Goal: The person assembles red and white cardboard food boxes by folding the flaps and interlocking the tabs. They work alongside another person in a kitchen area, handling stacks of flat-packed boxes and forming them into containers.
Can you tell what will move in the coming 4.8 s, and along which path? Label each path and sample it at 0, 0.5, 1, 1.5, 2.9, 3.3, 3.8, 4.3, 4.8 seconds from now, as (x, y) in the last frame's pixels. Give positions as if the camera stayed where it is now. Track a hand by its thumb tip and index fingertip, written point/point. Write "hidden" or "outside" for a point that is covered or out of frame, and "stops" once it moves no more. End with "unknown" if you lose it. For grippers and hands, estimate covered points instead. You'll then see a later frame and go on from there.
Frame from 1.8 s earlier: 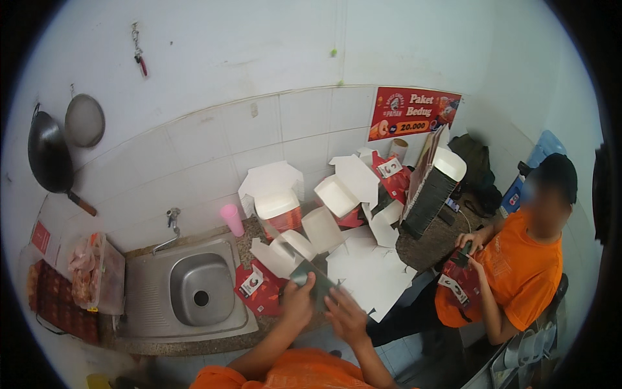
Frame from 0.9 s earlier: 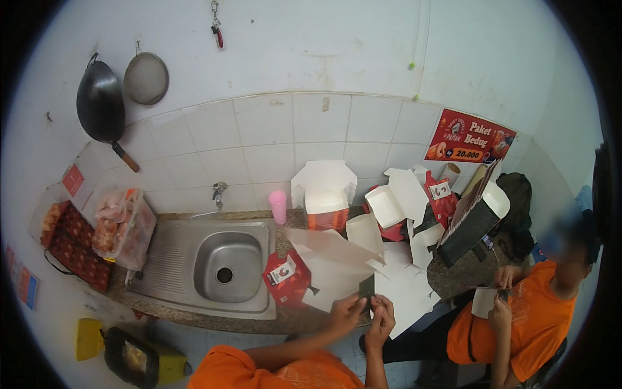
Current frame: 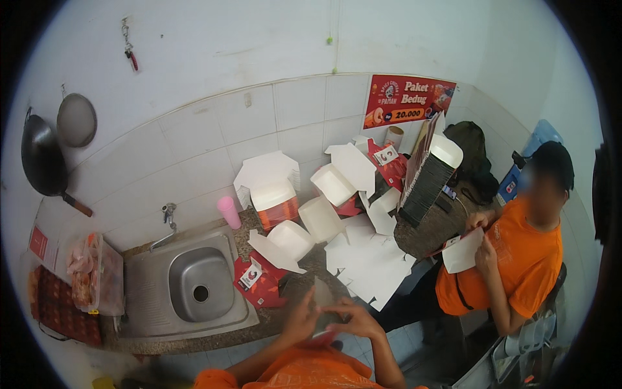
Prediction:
red and white cardboard food box: (323, 313) (337, 288) (332, 333) (326, 342) (358, 273) (369, 306) (360, 282) (345, 278) (356, 278)
left hand: (320, 307)/(310, 286) (277, 298)/(298, 281) (323, 336)/(317, 335) (316, 330)/(321, 331) (373, 279)/(377, 287) (330, 271)/(349, 265) (337, 299)/(343, 281) (324, 280)/(335, 261) (342, 287)/(327, 263)
right hand: (326, 332)/(323, 309) (377, 288)/(365, 292) (341, 308)/(337, 301) (331, 330)/(328, 319) (381, 295)/(392, 285) (392, 295)/(404, 281) (420, 277)/(400, 267) (393, 278)/(381, 272) (365, 306)/(393, 280)

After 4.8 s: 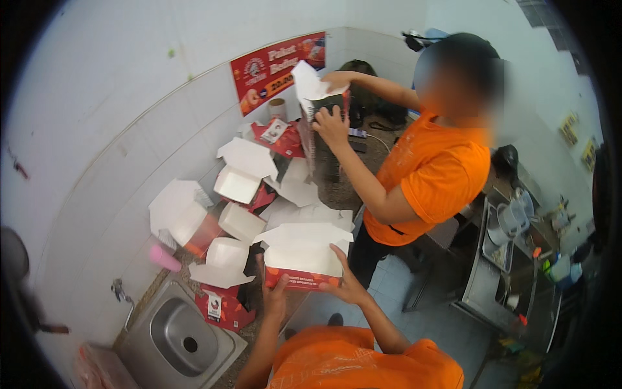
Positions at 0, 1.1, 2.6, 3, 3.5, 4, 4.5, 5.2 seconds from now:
red and white cardboard food box: (302, 259) (285, 262) (213, 177) stops
red and white cardboard food box: hidden hidden (308, 236) (305, 242) (266, 262) (256, 255) (261, 266) (289, 266)
left hand: (289, 277)/(266, 261) (261, 289)/(261, 268) (292, 298)/(290, 284) (299, 299)/(298, 288) (282, 287)/(279, 280) (254, 292)/(236, 283) (255, 286)/(259, 275) (291, 273)/(278, 264)
right hand: (320, 284)/(333, 246) (306, 269)/(300, 248) (309, 265)/(309, 259) (312, 246)/(315, 248) (292, 293)/(288, 289) (322, 269)/(321, 258) (295, 322)/(273, 292) (322, 297)/(315, 265)

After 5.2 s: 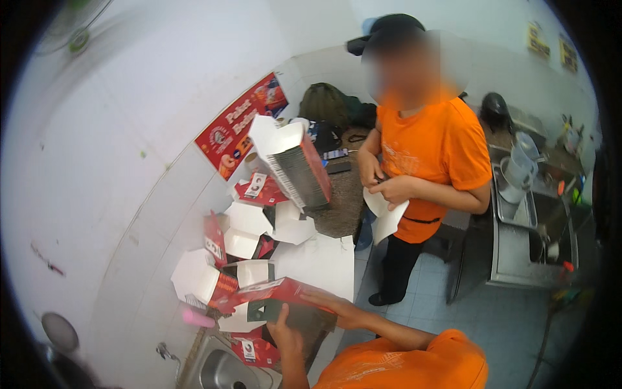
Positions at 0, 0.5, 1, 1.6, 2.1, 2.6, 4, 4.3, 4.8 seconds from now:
red and white cardboard food box: (282, 300) (317, 294) (349, 329) (359, 362) (377, 344) (409, 364) outside (380, 359) (373, 382)
left hand: (285, 305)/(276, 299) (313, 297)/(313, 293) (349, 338)/(352, 331) (364, 366)/(371, 361) (383, 359)/(398, 353) (397, 378)/(400, 373) (371, 388)/(364, 379) outside outside/(357, 381)
right hand: (319, 321)/(303, 295) (344, 319)/(338, 296) (365, 359)/(370, 341) outside/(381, 383) (402, 372)/(404, 363) (418, 355)/(410, 349) outside (404, 348)/(402, 345) (373, 364)/(367, 351)

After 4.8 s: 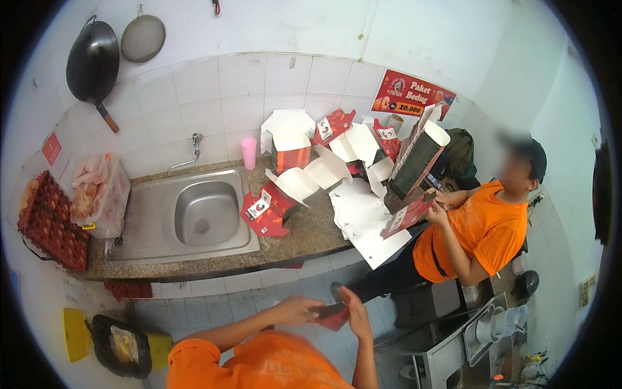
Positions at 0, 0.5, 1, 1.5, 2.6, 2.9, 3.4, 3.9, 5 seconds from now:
red and white cardboard food box: (328, 316) (318, 316) (317, 313) (309, 261) (308, 277) (327, 290) (319, 262) (333, 223) (395, 104)
left hand: (316, 313)/(319, 305) (326, 307)/(331, 314) (321, 299)/(322, 308) (292, 239)/(301, 247) (269, 215)/(282, 218) (291, 264)/(305, 265) (298, 248)/(306, 241) (335, 240)/(320, 224) (312, 199)/(294, 177)
right hand: (346, 301)/(349, 290) (341, 285)/(342, 279) (333, 295)/(332, 287) (304, 284)/(309, 276) (322, 254)/(333, 245) (336, 241)/(333, 236) (356, 239)/(354, 235) (367, 248)/(380, 221) (379, 120)/(404, 116)

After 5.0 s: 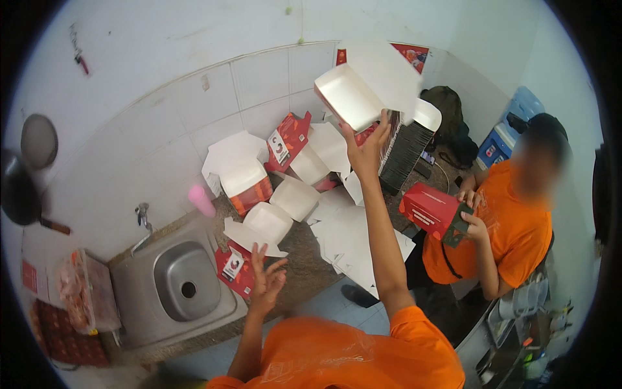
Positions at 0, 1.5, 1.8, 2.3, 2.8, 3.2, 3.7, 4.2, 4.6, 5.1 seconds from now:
red and white cardboard food box: (364, 89) (344, 130) stops
red and white cardboard food box: (355, 248) (349, 242) (336, 259) (331, 269) (365, 228) (344, 236) (334, 239) (337, 225) (345, 228) (338, 253)
left hand: (283, 276)/(255, 246) (340, 256)/(330, 239) (314, 253)/(314, 240) (302, 252)/(303, 234) (342, 248)/(339, 231) (338, 226)/(336, 224) (339, 231)/(342, 229) (350, 236)/(356, 236) (349, 245)/(359, 257) (338, 269)/(339, 260)
right hand: (347, 132)/(384, 116) (344, 239)/(341, 238) (336, 256)/(335, 246) (370, 254)/(368, 243) (336, 265)/(346, 238) (341, 264)/(354, 238) (359, 258)/(359, 249) (368, 251)/(372, 236) (357, 261)/(361, 248) (368, 265)/(358, 259)

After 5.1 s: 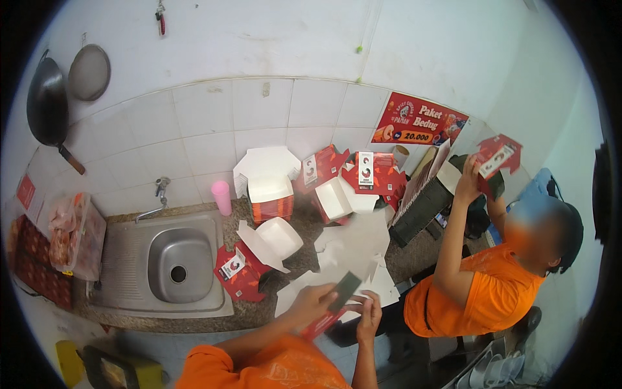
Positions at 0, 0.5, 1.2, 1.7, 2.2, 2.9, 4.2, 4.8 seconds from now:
red and white cardboard food box: (340, 282) (334, 307) (334, 311) (342, 303) (342, 294) (364, 292) (333, 353) (342, 340)
left hand: (337, 295)/(340, 288) (322, 317)/(325, 313) (328, 308)/(331, 279) (325, 312)/(326, 266) (308, 307)/(313, 288) (326, 291)/(319, 252) (324, 349)/(322, 355) (327, 329)/(322, 328)
right hand: (365, 299)/(357, 293) (342, 316)/(345, 302) (324, 326)/(332, 308) (363, 310)/(367, 301) (379, 304)/(375, 300) (358, 313)/(380, 289) (338, 350)/(337, 338) (346, 325)/(350, 319)

